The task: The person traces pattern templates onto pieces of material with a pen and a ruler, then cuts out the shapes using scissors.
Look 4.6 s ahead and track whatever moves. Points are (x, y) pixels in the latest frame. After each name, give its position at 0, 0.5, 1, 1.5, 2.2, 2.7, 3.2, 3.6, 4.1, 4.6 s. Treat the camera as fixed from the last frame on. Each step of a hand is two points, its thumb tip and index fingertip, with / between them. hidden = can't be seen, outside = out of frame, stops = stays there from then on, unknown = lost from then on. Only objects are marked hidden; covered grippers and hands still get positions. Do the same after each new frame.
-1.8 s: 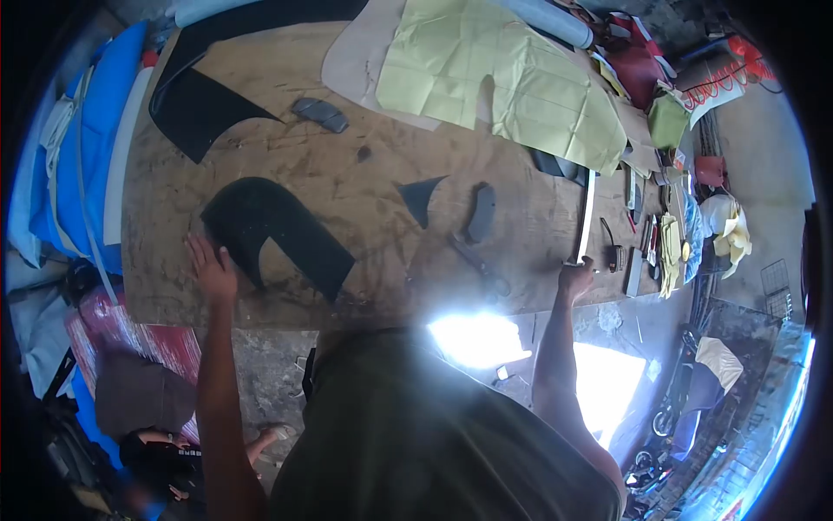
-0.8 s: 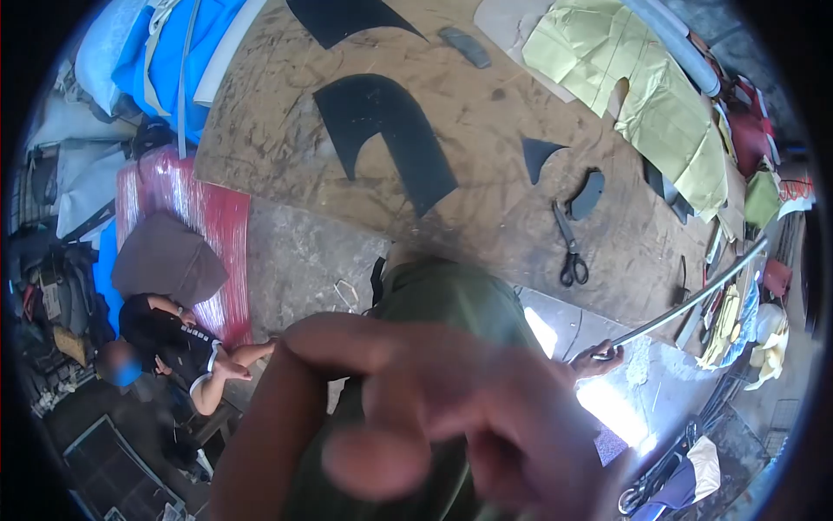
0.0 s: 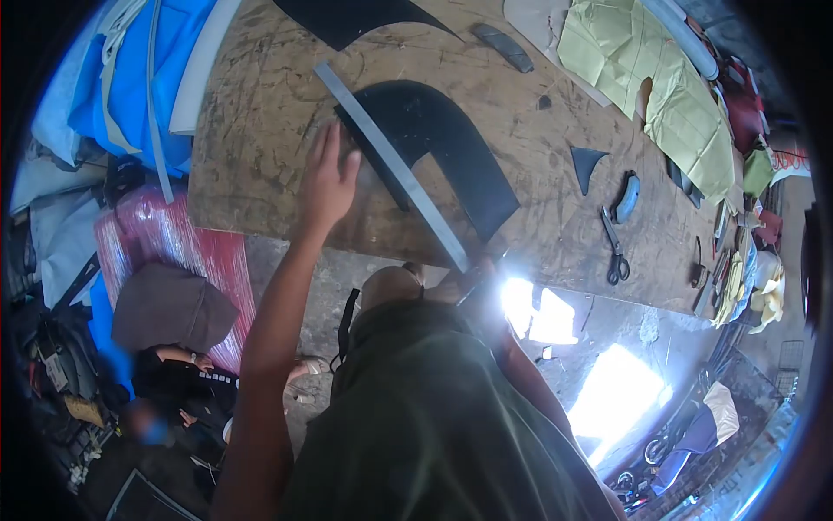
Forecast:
long metal ruler: (392, 162) (392, 159) (393, 159) (392, 159) (391, 159) (390, 157) (389, 158) (391, 160) (393, 162) (457, 189)
pen: hidden (472, 270) (475, 270) (473, 270) (471, 270) (470, 232) (386, 94) (398, 123) (455, 240) (508, 304)
left hand: (356, 157)/(338, 128) (381, 140)/(355, 101) stops
right hand: (464, 274)/(471, 260) (448, 266)/(455, 247) (444, 266)/(455, 248) (441, 265)/(454, 248) (444, 266)/(453, 247) (456, 231)/(460, 217) (371, 94)/(370, 91) (385, 122)/(385, 120) (443, 245)/(441, 231) (499, 289)/(501, 277)

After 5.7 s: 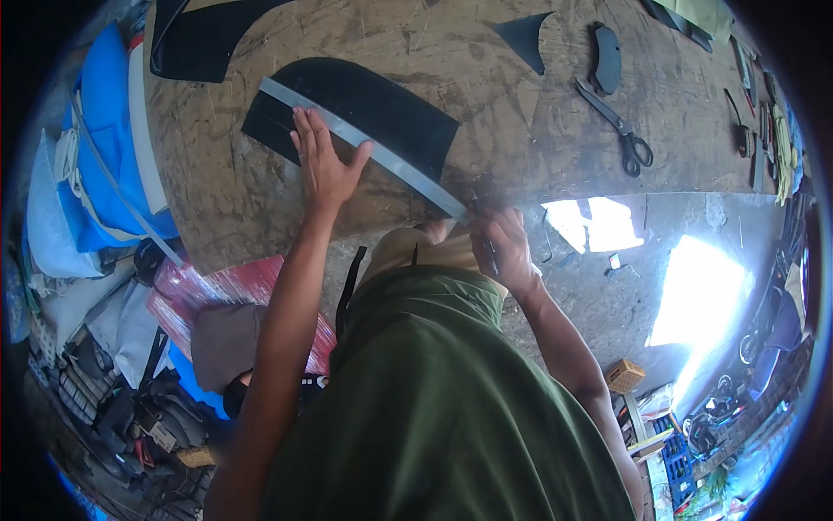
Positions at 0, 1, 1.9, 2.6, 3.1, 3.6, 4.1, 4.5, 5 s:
long metal ruler: (380, 154) (378, 152) (388, 153) (372, 87) (446, 67) stops
black arch-shaped material piece: (364, 102) (364, 102) (364, 102) (364, 102) (364, 102) (364, 102) (364, 102) (318, 108) (320, 107)
pen: (492, 250) (488, 248) (419, 146) (548, 77) (613, 53) (645, 52) stops
right hand: (479, 240)/(472, 226) (477, 242)/(470, 224) (397, 152)/(395, 148) (489, 179)/(478, 158) (593, 82)/(606, 39) (642, 85)/(646, 78) (638, 165)/(636, 153) (642, 160)/(638, 155) unknown

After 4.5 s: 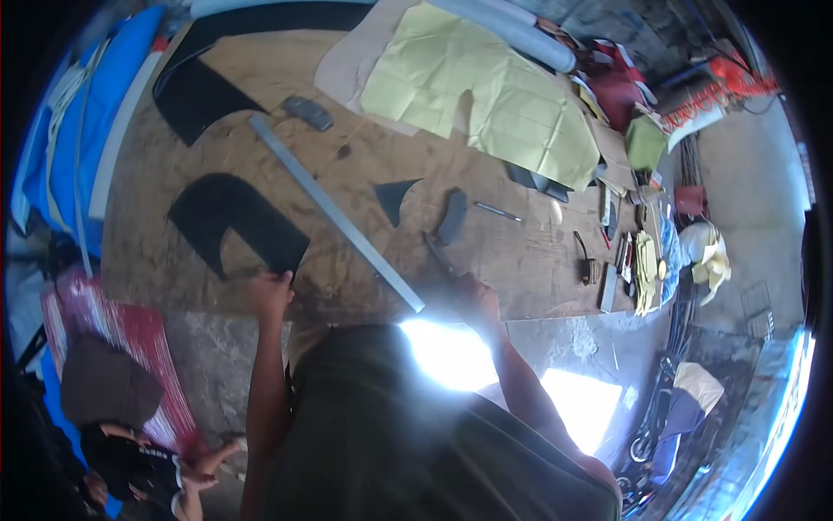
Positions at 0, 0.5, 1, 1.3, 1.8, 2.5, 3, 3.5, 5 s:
black arch-shaped material piece: (241, 208) (247, 204) (222, 197) (222, 197) (222, 197) (222, 197) (222, 197) (222, 197) (229, 211)
black scissors: (449, 267) (448, 270) (448, 270) (448, 270) (448, 270) (448, 270) (448, 270) (446, 272) (321, 307)
yellow paper pattern: (482, 98) (482, 98) (476, 90) (460, 79) (476, 84) (430, 78) stops
beige cardboard template: (345, 72) (345, 72) (347, 66) (344, 65) (352, 40) (383, 106) stops
black and grey material scraps: (536, 182) (536, 182) (536, 182) (536, 182) (550, 172) (569, 158) (559, 163) stops
left hand: (286, 274)/(283, 283) (272, 234)/(264, 247) (374, 98)/(365, 96) (366, 101)/(357, 90) (331, 80)/(329, 81) (270, 101)/(259, 94) (275, 296)/(274, 289) (274, 290)/(277, 283) (287, 287)/(290, 290)
right hand: (464, 294)/(462, 291) (587, 177)/(590, 187) (598, 149)/(591, 147) (605, 95)/(604, 89) (562, 142)/(576, 116) (529, 154)/(538, 145) (434, 312)/(435, 298) (455, 299)/(456, 288) (340, 335)/(323, 310)

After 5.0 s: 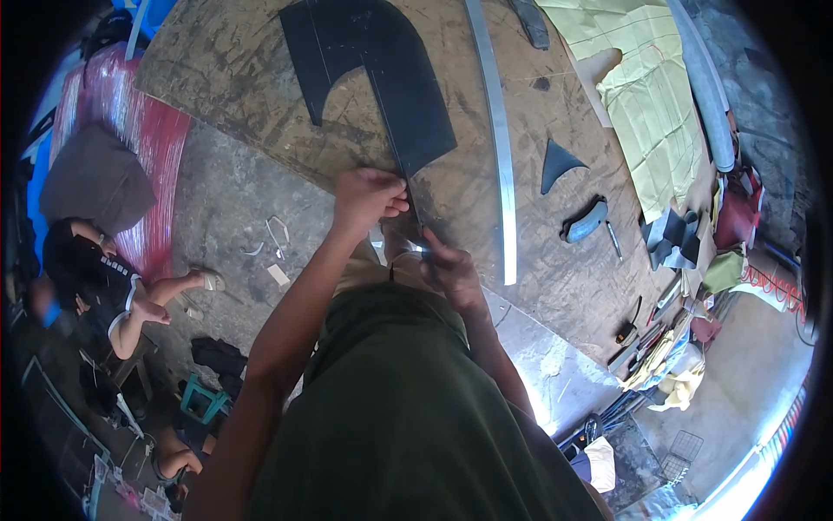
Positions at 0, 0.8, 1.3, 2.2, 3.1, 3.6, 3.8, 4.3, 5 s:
black scissors: (416, 221) (409, 200) (408, 189) (400, 161) (398, 143) (400, 136) (403, 135) stops
left hand: (401, 183)/(400, 187) (396, 192)/(398, 194) (393, 197)/(393, 192) (394, 203)/(391, 199) (396, 201)/(394, 193) (394, 201)/(394, 191) (365, 154)/(365, 140) (344, 60)/(347, 28) (370, 97)/(363, 27)
right hand: (424, 268)/(422, 230) (421, 252)/(419, 214) (417, 237)/(416, 198) (405, 200)/(408, 160) (403, 175)/(404, 140) (407, 167)/(407, 135) (413, 168)/(410, 135) (416, 161)/(411, 127) (418, 169)/(412, 134)

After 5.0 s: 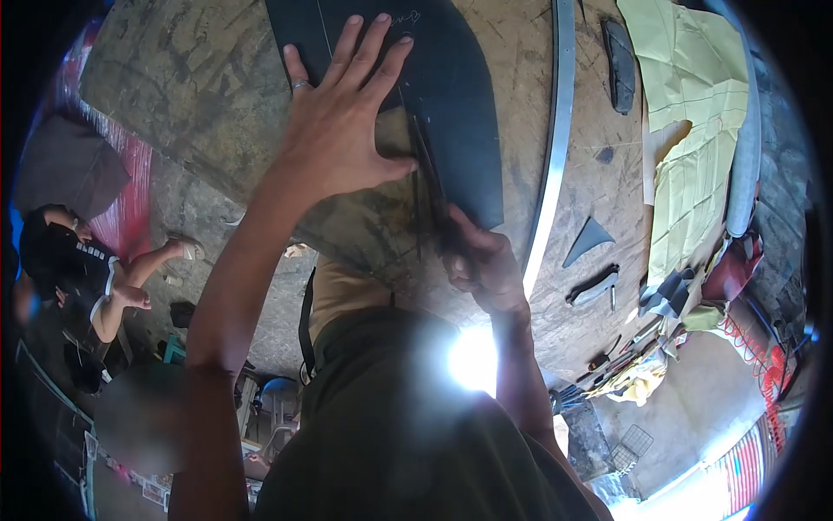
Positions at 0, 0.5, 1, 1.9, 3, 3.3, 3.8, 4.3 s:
black arch-shaped material piece: (432, 78) (432, 76) (429, 75) (429, 72) (403, 59) (401, 58) (397, 56) (393, 54)
black scissors: (439, 198) (449, 190) (461, 176) (466, 152) (471, 121) (467, 107) (463, 91) (465, 82)
left hand: (399, 147)/(406, 41) (405, 147)/(397, 35) (425, 151)/(382, 28) (411, 141)/(386, 30) (343, 116)/(348, 29) unknown
right hand: (450, 263)/(447, 206) (458, 255)/(453, 200) (494, 228)/(468, 185) (509, 210)/(479, 150) (519, 175)/(485, 117) (520, 157)/(478, 101) (520, 132)/(470, 83) (524, 114)/(465, 73)

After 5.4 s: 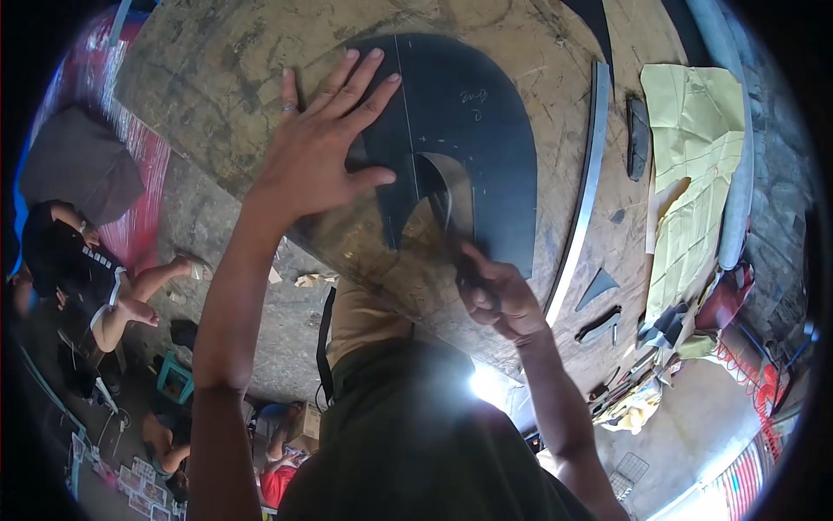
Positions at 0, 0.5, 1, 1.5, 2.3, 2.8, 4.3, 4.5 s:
long metal ruler: (588, 202) (588, 202) (588, 202) (588, 202) (588, 202) (588, 202) (588, 202) (579, 217)
black arch-shaped material piece: (471, 128) (464, 119) (467, 115) (465, 109) (470, 98) (521, 130) (715, 54) (655, 34)
black scissors: (450, 237) (425, 223) (418, 201) (414, 167) (409, 119) (486, 203) (576, 356) (580, 366)
black material offcut with grey backing: hidden (389, 176) (388, 167) (385, 160) (381, 145) (365, 160) hidden hidden
left hand: (382, 170)/(399, 82) (381, 170)/(389, 76) (379, 168)/(385, 70) (376, 170)/(378, 66) (373, 167)/(377, 65) (326, 189)/(338, 136) unknown
right hand: (473, 301)/(460, 242) (420, 292)/(426, 235) (411, 275)/(420, 220) (410, 248)/(421, 193) (402, 197)/(418, 138) (478, 244)/(482, 175) (555, 365)/(562, 360) (538, 352)/(552, 344)

